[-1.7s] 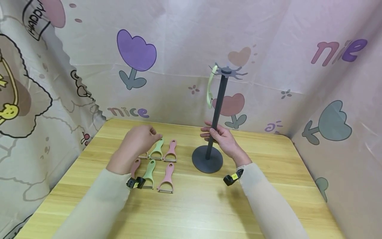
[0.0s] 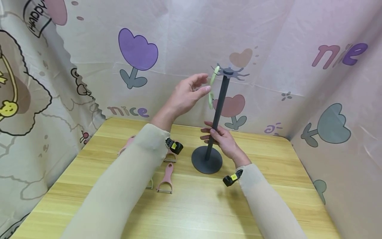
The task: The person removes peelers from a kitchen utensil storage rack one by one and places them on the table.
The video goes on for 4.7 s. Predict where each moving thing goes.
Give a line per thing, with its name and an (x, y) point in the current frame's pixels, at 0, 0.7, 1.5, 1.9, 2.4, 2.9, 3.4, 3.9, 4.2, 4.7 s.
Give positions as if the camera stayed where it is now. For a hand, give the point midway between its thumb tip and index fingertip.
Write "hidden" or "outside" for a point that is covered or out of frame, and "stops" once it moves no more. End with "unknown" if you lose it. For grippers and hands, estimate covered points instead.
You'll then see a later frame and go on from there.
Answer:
light green peeler: (211, 87) (211, 86) (202, 81) (196, 86) (180, 94) (168, 109) (152, 123) (139, 134) (129, 147) (117, 163)
left hand: (207, 81) (212, 85) (202, 81) (194, 84) (179, 94) (165, 109) (148, 123) (135, 135) (124, 149) (111, 166)

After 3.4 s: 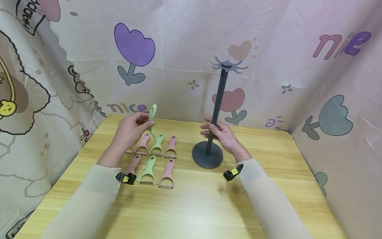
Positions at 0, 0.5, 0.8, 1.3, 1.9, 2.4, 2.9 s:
light green peeler: (151, 119) (139, 131) (129, 144) (118, 160) (114, 168) stops
left hand: (147, 120) (134, 132) (123, 146) (112, 163) (109, 169) stops

